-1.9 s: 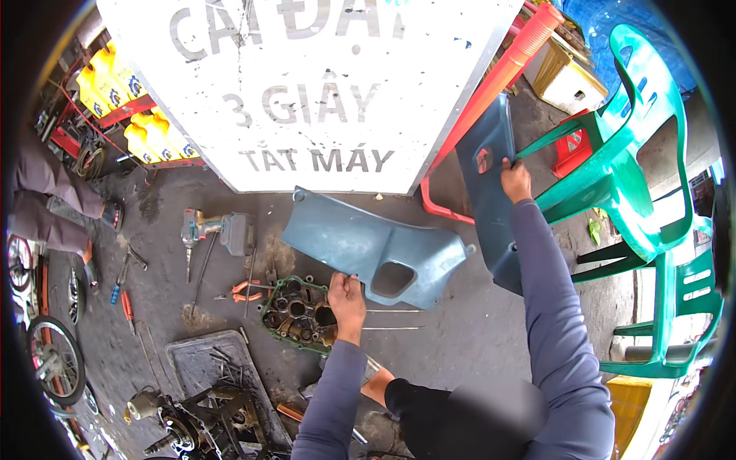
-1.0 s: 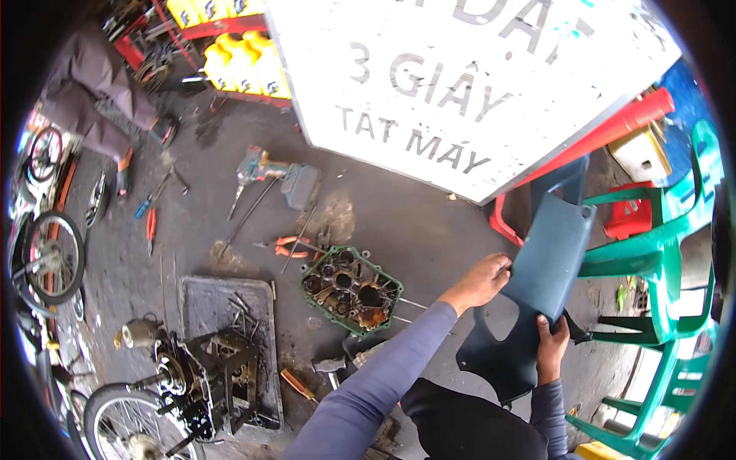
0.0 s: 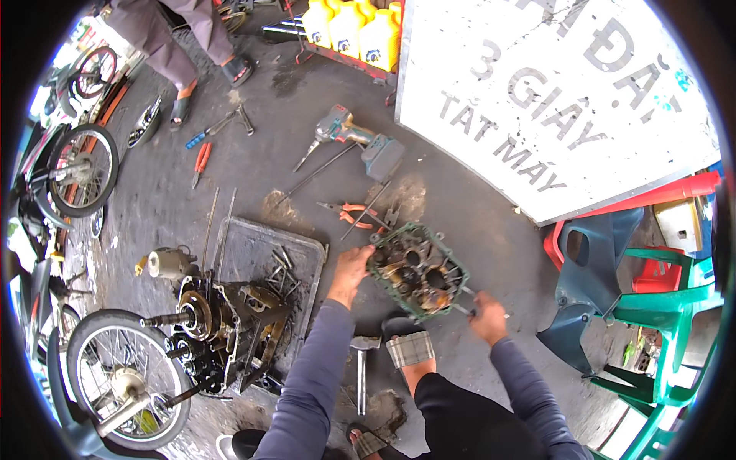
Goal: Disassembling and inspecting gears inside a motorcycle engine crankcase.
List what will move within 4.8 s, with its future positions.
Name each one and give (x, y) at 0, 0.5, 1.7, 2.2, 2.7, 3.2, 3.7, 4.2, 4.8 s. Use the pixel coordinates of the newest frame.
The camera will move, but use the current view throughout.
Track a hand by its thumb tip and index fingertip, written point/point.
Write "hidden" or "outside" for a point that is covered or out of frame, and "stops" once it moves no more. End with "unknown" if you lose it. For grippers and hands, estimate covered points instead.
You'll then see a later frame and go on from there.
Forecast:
crankcase half with green gasket: (417, 271) (496, 216) (483, 224) stops
dark grey rag: hidden hidden (265, 434) (281, 451) (298, 448) (326, 443) (312, 448) (326, 454) (319, 449)
left hand: (372, 247)/(372, 253) (443, 254)/(426, 231) outside/(299, 451) (296, 454)/(297, 446) (304, 454)/(299, 457) (324, 443)/(313, 438) (315, 452)/(307, 445) (315, 456)/(315, 456) (309, 435)/(304, 433)
right hand: (471, 316)/(478, 299) (531, 273)/(539, 263) (272, 427)/(274, 421) (285, 448)/(278, 433) (248, 423)/(232, 392) (261, 414)/(243, 382) (329, 451)/(318, 446) (261, 370)/(208, 338) (412, 247)/(407, 226)

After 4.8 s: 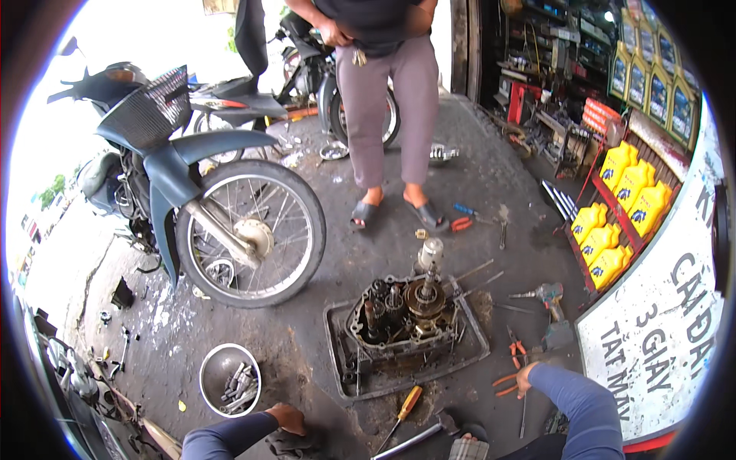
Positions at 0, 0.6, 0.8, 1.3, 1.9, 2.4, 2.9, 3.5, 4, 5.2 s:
dark grey rag: (292, 444) (290, 423) stops
steel crankshaft with connecting rod: (425, 298) (425, 298) (425, 298) (429, 289) (518, 275) (517, 341) (485, 377) (489, 383) (508, 372) (489, 345)
left hand: (300, 429)/(294, 424) (315, 426)/(306, 408) (321, 401)/(313, 390) (309, 399)/(300, 391) (299, 413)/(289, 406) (480, 377)/(498, 397) (474, 372)/(488, 366) (489, 390)/(486, 369) (472, 372)/(491, 361) (484, 376)/(503, 379)
right hand: (519, 400)/(524, 387) (487, 344)/(500, 339) (438, 259)/(439, 250) (427, 220)/(432, 246) (549, 198)/(556, 224) (549, 315)/(550, 340) (507, 422)/(516, 420) (541, 345)/(538, 366) (554, 327)/(555, 351) (524, 304)/(526, 323)

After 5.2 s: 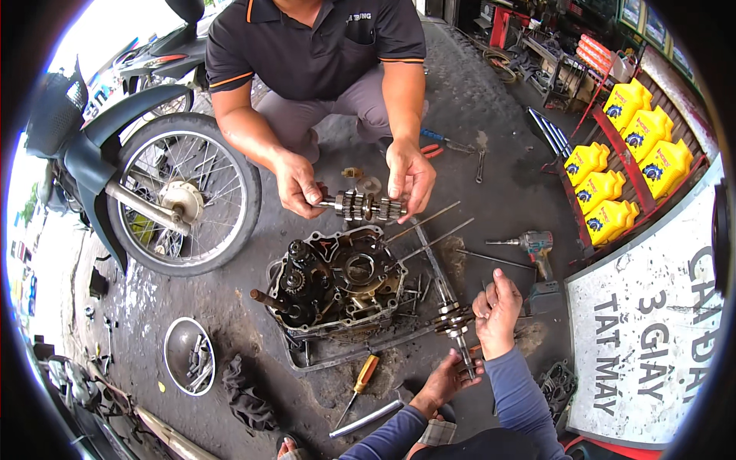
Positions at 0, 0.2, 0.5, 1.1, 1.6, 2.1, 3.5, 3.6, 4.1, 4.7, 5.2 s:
dark grey rag: (247, 394) (247, 394) (247, 394) (247, 394) (247, 394) (247, 394) (247, 384) (246, 384) (283, 417) (247, 407) (235, 417)
steel crankshaft with connecting rod: (453, 319) (442, 305) (434, 301) (438, 302) stops
left hand: (451, 348)/(475, 351) (457, 353)/(469, 353) (452, 347)/(459, 346) (452, 347)/(457, 347) (460, 344)/(464, 346) (502, 380)/(503, 372) (263, 418)/(268, 405) (259, 417)/(263, 406) (254, 415)/(262, 408) (190, 391)/(197, 386) (211, 390)/(221, 389)
right hand: (501, 270)/(502, 296) (483, 255)/(485, 279) (482, 250)/(481, 273) (491, 250)/(487, 272) (492, 251)/(492, 269) (496, 266)/(492, 267) (470, 373)/(480, 355) (432, 397)/(439, 379) (301, 446)/(282, 419) outside (271, 430)/(246, 392)

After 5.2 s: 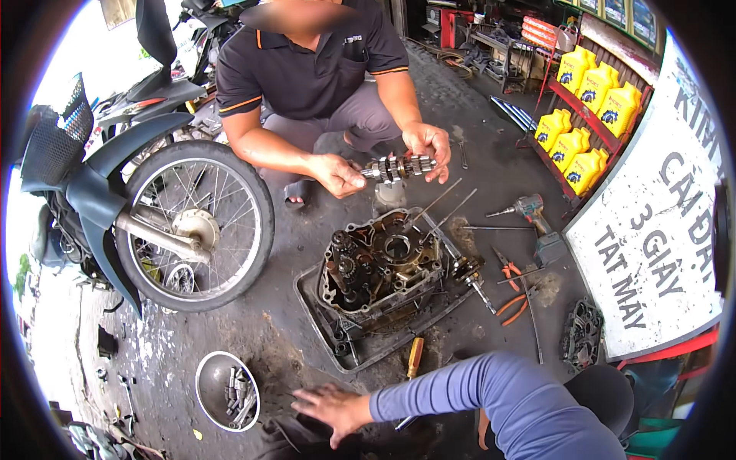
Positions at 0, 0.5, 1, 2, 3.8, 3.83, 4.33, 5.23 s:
dark grey rag: (297, 437) (314, 452) (294, 437) (331, 453) (288, 408) (287, 401) (298, 422) (287, 382)
left hand: (268, 412)/(277, 409) (311, 432)/(315, 424) (272, 433)/(271, 417) outside/(341, 452) (289, 416)/(265, 396) (294, 418)/(271, 399) (327, 452)/(328, 441) (256, 423)/(269, 405)
right hand: (337, 440)/(302, 407) (294, 448)/(277, 443) (284, 447)/(273, 430) (322, 444)/(313, 438) (292, 425)/(286, 415) (292, 419)/(286, 409) (296, 433)/(290, 427) (278, 386)/(280, 381)

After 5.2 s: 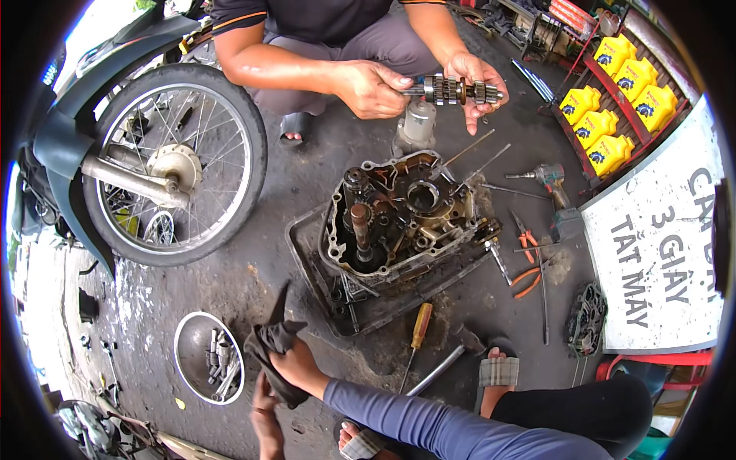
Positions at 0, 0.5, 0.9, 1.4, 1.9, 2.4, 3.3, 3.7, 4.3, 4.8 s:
dark grey rag: (276, 351) (274, 350) (246, 389) (182, 390) (213, 379) stops
left hand: (242, 402)/(256, 378) (235, 411)/(241, 377) (217, 398)/(230, 386) (166, 376)/(166, 375) (327, 456)/(308, 427) (364, 449)/(339, 421) (352, 450)/(329, 420) (344, 457)/(322, 424) outside/(306, 435) outside/(309, 442)
right hand: (265, 357)/(267, 349) (262, 358)/(264, 347) (261, 423)/(252, 400) (511, 345)/(510, 342) (506, 157)/(514, 129) (466, 98)/(481, 65) (472, 116)/(488, 86) (497, 155)/(510, 124) (546, 314)/(549, 304) (536, 303)/(541, 294)

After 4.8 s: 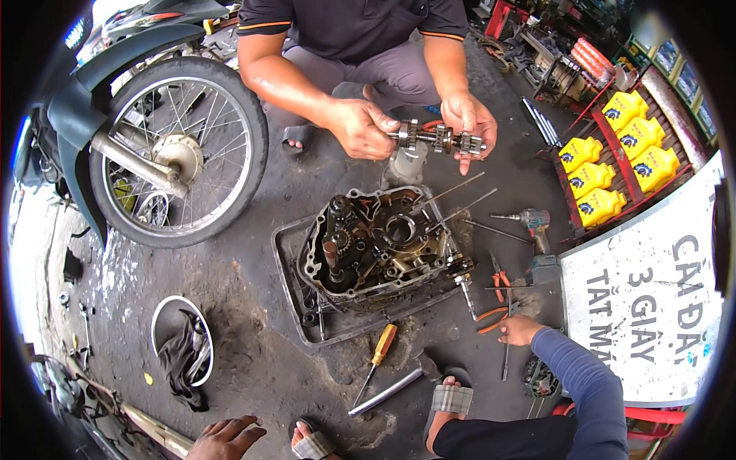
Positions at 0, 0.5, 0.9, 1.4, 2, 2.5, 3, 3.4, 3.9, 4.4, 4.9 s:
small dark gear: (340, 240) (340, 240) (340, 240) (340, 240) (333, 239) (333, 241) (334, 241) (331, 241) (334, 242) (328, 235) (327, 197)
left hand: outside/(264, 431) outside/(281, 433) (244, 366)/(248, 363) (330, 226)/(334, 214) (310, 254)/(331, 226) (311, 253)/(331, 226) (311, 253)/(332, 226) (320, 262)/(331, 230) (319, 262)/(337, 229) (311, 256)/(324, 221) (326, 233)/(328, 179)
right hand: (500, 340)/(506, 332) (484, 320)/(487, 310) (439, 393)/(439, 390) (413, 426)/(412, 432) (413, 422)/(411, 428) stops

